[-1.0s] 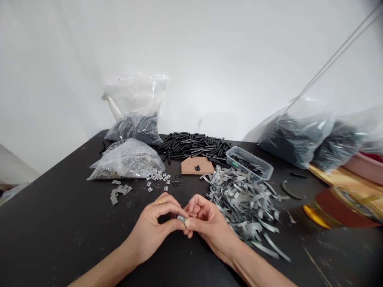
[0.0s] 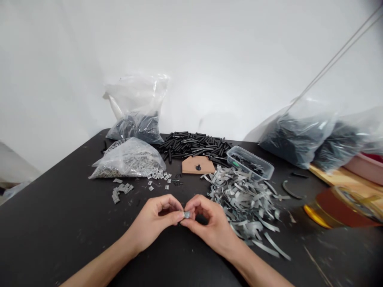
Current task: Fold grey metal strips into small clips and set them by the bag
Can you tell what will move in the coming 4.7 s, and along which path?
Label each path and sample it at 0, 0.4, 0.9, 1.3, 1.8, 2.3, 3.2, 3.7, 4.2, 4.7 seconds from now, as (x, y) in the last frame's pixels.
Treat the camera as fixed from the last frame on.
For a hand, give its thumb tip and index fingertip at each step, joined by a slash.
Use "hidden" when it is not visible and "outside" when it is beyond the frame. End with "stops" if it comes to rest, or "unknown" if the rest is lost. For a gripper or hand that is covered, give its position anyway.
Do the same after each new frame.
grey strip folded into a clip: (187, 214) (186, 220) (167, 211) (152, 204) (134, 196) stops
grey strip folded into a clip: hidden hidden hidden hidden (211, 194) (208, 201) (185, 210) (184, 214) (183, 213) (183, 218)
small grey metal buckle: (151, 188) (151, 188) (151, 188) (158, 192) (168, 198) (179, 205) (182, 210) (182, 213) (182, 213) (182, 218)
left hand: (185, 214)/(183, 215) (183, 217)/(182, 218) (146, 182)/(147, 183) (154, 187)/(155, 188) (162, 204)/(166, 208) (178, 203)/(179, 199) (183, 210)/(183, 206) (182, 212)/(184, 207) (183, 211)/(181, 211) (185, 210)/(190, 213)
right hand: (184, 220)/(186, 214) (187, 225)/(187, 225) (214, 204)/(216, 205) (229, 207)/(223, 207) (215, 197)/(210, 193) (203, 199)/(199, 198) (193, 214)/(185, 216) (188, 217)/(185, 213) (189, 215)/(186, 212) (188, 219)/(187, 197)

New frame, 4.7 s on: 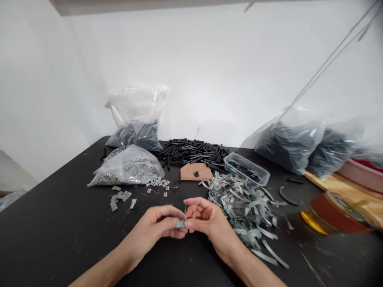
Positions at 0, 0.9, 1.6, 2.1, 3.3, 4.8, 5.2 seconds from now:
grey strip folded into a clip: (181, 225) (185, 233) (184, 236) (183, 233) (178, 217) (179, 221) (180, 221)
left hand: (183, 217)/(187, 220) (184, 230)/(186, 228) (186, 233)/(186, 233) (183, 230)/(176, 227) (179, 218)/(178, 201) (182, 223)/(186, 222) (183, 222)/(186, 219)
right hand: (185, 225)/(185, 204) (190, 237)/(189, 235) (188, 240)/(189, 237) (186, 232)/(186, 237) (180, 221)/(186, 225) (184, 225)/(184, 227) (186, 221)/(182, 223)

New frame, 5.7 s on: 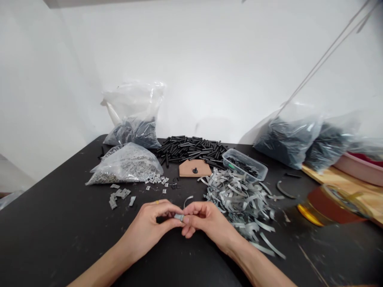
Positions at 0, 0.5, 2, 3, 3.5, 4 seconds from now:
grey strip folded into a clip: (179, 217) (179, 220) (179, 214) (139, 206) (121, 202) (121, 202)
curved grey strip: (187, 199) (187, 199) (187, 199) (187, 199) (188, 207) (186, 208)
small grey metal buckle: (164, 191) (164, 191) (164, 191) (164, 191) (169, 198) (175, 206)
left hand: (183, 220)/(185, 215) (183, 221)/(184, 221) (180, 216)/(177, 213) (133, 187)/(134, 189) (161, 195)/(167, 198) (175, 202)/(173, 203)
right hand: (183, 220)/(182, 219) (181, 222)/(182, 222) (185, 216)/(180, 214) (202, 199)/(194, 194) (193, 202)/(191, 205) (188, 208)/(191, 212)

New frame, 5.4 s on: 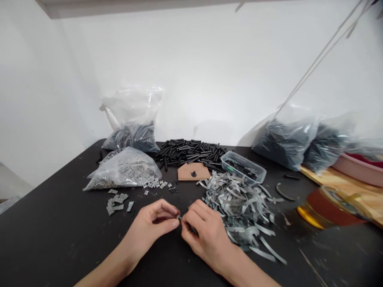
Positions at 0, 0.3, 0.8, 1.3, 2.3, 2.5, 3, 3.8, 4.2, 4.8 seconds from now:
curved grey strip: (180, 218) (177, 218) (176, 218) (182, 223) (179, 230) (179, 231) (179, 231) (175, 221) (176, 218) (178, 222)
left hand: (179, 221)/(176, 216) (179, 223)/(177, 215) (180, 221)/(178, 213) (178, 225)/(177, 213) (181, 231)/(181, 217) (182, 233)/(180, 218) (180, 231)/(177, 221) (170, 214)/(171, 203) (179, 222)/(181, 220) (179, 221)/(180, 217)
right hand: (185, 220)/(188, 228) (185, 219)/(181, 220) (188, 222)/(177, 214) (184, 225)/(181, 224) (183, 231)/(183, 227) (183, 233)/(182, 230) (181, 234)/(183, 230) (183, 226)/(184, 229) (182, 227)/(181, 226) (181, 222)/(181, 219)

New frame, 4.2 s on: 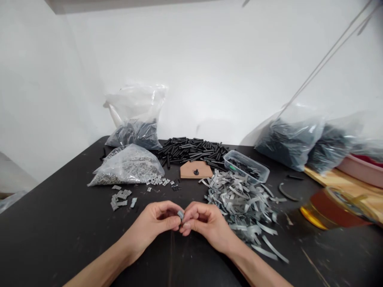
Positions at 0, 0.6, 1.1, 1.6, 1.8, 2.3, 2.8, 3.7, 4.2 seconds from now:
left hand: (183, 220)/(184, 217) (183, 219)/(183, 214) (183, 218)/(186, 215) (184, 217)/(184, 216) (184, 217)/(184, 216) (186, 218)/(185, 218) (183, 216)/(183, 216) (185, 221)/(185, 220) (187, 227)/(189, 224)
right hand: (186, 224)/(185, 223) (185, 219)/(185, 216) (183, 217)/(186, 215) (182, 219)/(185, 216) (182, 218)/(185, 216) (185, 218)/(187, 216) (183, 215)/(185, 214) (186, 218)/(189, 217) (185, 225)/(190, 218)

